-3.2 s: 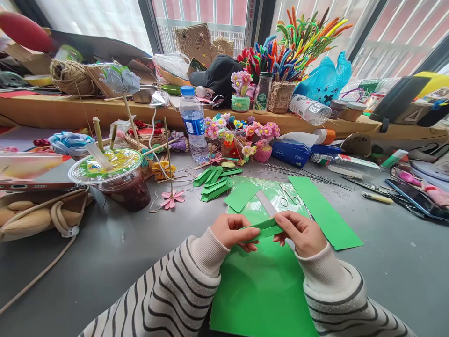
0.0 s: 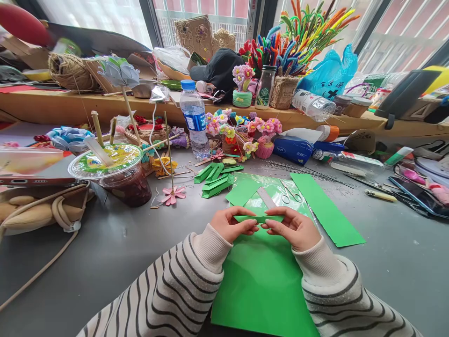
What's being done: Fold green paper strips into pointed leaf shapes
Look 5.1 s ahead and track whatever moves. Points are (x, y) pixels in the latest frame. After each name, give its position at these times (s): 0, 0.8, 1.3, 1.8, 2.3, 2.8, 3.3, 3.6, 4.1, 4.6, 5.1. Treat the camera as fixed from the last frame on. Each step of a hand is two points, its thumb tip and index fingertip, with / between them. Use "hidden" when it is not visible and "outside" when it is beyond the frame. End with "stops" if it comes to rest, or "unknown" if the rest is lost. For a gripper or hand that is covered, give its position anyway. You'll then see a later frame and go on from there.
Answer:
folded green paper leaf: (258, 219) (253, 218) (255, 217) (250, 218) (249, 217) (251, 221) (252, 215) (258, 218) (256, 222) (256, 226) (203, 183)
left hand: (259, 223)/(255, 217) (260, 223)/(259, 221) (252, 211)/(252, 219) (260, 226)/(260, 221) (258, 221)/(255, 219) (247, 205)/(247, 211) (256, 213)/(253, 212) (256, 216)/(254, 203) (257, 215)/(253, 211) (258, 219)/(254, 225) (207, 177)/(202, 174)
right hand: (269, 222)/(269, 214) (261, 230)/(263, 234) (263, 224)/(263, 235) (262, 228)/(261, 240) (263, 228)/(261, 234) (261, 229)/(262, 238) (267, 226)/(262, 225) (269, 220)/(267, 227) (265, 223)/(266, 232) (259, 230)/(264, 237) (264, 224)/(266, 229)

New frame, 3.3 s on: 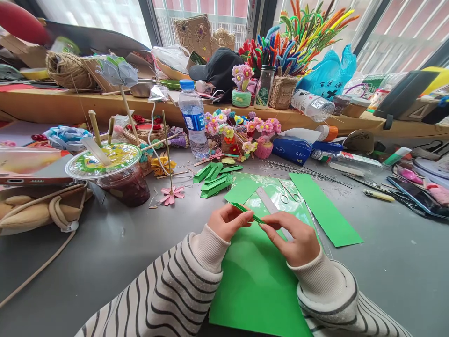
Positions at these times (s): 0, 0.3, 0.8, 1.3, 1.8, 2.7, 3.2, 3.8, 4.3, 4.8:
folded green paper leaf: (250, 215) (256, 218) (254, 223) (254, 227) (202, 183) (209, 185) stops
small green paper rectangle: (241, 191) (241, 191) (241, 191) (241, 191) (241, 191) (243, 195) (250, 203) (262, 223) (261, 219) (261, 219)
left hand: (254, 214)/(251, 212) (255, 216)/(252, 204) (255, 216)/(252, 211) (257, 220)/(252, 225) (206, 178)/(201, 175) (238, 216)/(248, 209) (235, 215)/(251, 208) (250, 214)/(247, 205) (252, 214)/(245, 215) (256, 218)/(252, 224)
right hand: (265, 226)/(261, 225) (268, 220)/(265, 227) (263, 224)/(264, 232) (258, 231)/(262, 238) (263, 224)/(264, 230) (260, 227)/(262, 233) (265, 221)/(261, 207) (266, 223)/(259, 216) (268, 220)/(269, 210) (270, 217)/(269, 212)

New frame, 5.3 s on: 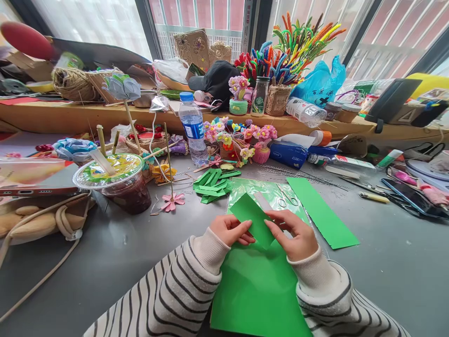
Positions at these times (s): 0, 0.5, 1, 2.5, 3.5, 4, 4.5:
small green paper rectangle: (253, 220) (249, 222) (249, 225) (266, 254) (268, 255) (262, 243) (257, 233)
left hand: (256, 222)/(252, 231) (258, 221)/(254, 235) (253, 216)/(253, 224) (267, 239)/(259, 252) (267, 239)/(262, 246) (259, 226)/(258, 232) (253, 219)/(252, 225)
right hand: (269, 223)/(265, 214) (272, 228)/(256, 214) (270, 231)/(252, 221) (261, 226)/(264, 228) (262, 225)/(270, 235) (260, 226)/(261, 230) (258, 230)/(261, 241)

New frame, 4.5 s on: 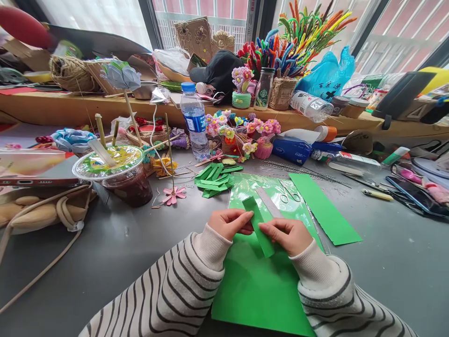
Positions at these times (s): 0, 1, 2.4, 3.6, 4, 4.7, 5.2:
small green paper rectangle: (259, 227) (260, 227) (253, 217) (261, 249) (262, 254) (259, 252) (260, 236)
left hand: (255, 214)/(254, 220) (256, 214)/(254, 221) (248, 207)/(246, 212) (264, 231)/(256, 236) (265, 236)/(261, 240) (265, 233)/(259, 236) (259, 220)/(255, 229)
right hand: (260, 225)/(263, 236) (260, 225)/(264, 237) (261, 226)/(265, 234) (264, 224)/(266, 226) (264, 224)/(265, 226) (264, 223)/(269, 229) (262, 225)/(265, 231)

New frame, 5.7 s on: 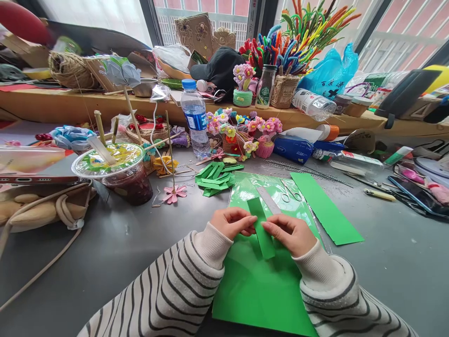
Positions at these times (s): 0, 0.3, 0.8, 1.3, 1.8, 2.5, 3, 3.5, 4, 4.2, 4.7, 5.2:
small green paper rectangle: (261, 228) (261, 228) (260, 222) (264, 228) (263, 229) (263, 227) (264, 224) (262, 226) (262, 206) (264, 222) (261, 225) (248, 221)
left hand: (259, 219)/(254, 223) (260, 220)/(254, 223) (256, 217)/(251, 215) (255, 226)/(267, 224) (256, 224)/(265, 225) (252, 219)/(259, 222) (249, 217)/(256, 218) (251, 219)/(257, 219) (240, 206)/(244, 203) (253, 220)/(258, 215) (254, 223)/(261, 222) (242, 212)/(248, 209)
right hand: (263, 225)/(265, 230) (261, 227)/(265, 236) (266, 222)/(266, 225) (271, 225)/(265, 224) (270, 224)/(265, 224) (274, 222)/(266, 221) (279, 218)/(275, 210) (278, 219)/(270, 221) (284, 214)/(278, 214) (280, 218)/(272, 218) (271, 223)/(263, 221) (293, 206)/(288, 202)

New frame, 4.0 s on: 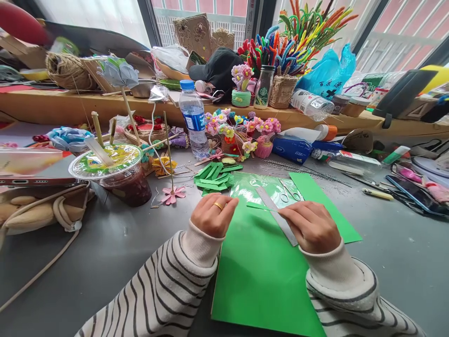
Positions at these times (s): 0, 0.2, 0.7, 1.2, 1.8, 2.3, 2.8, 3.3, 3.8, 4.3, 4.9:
small green paper rectangle: (261, 206) (262, 222) (260, 225) (247, 221) (256, 216) (262, 217) (260, 213) (257, 227) (260, 222) (258, 222) (267, 242)
left hand: (238, 207)/(243, 204) (252, 221)/(256, 215) (252, 223)/(259, 222) (241, 213)/(247, 209) (237, 209)/(244, 204) (246, 216)/(252, 214) (252, 216)/(253, 217) (257, 222)/(256, 216) (267, 236)/(262, 214) (256, 219)/(259, 209) (263, 227)/(261, 229)
right hand: (282, 214)/(277, 215) (278, 218)/(270, 219) (269, 223)/(261, 221) (291, 206)/(286, 202) (276, 217)/(269, 215) (278, 216)/(272, 213) (275, 212)/(269, 220) (264, 221)/(268, 234) (265, 220)/(267, 231) (272, 214)/(273, 215) (269, 216)/(268, 210)

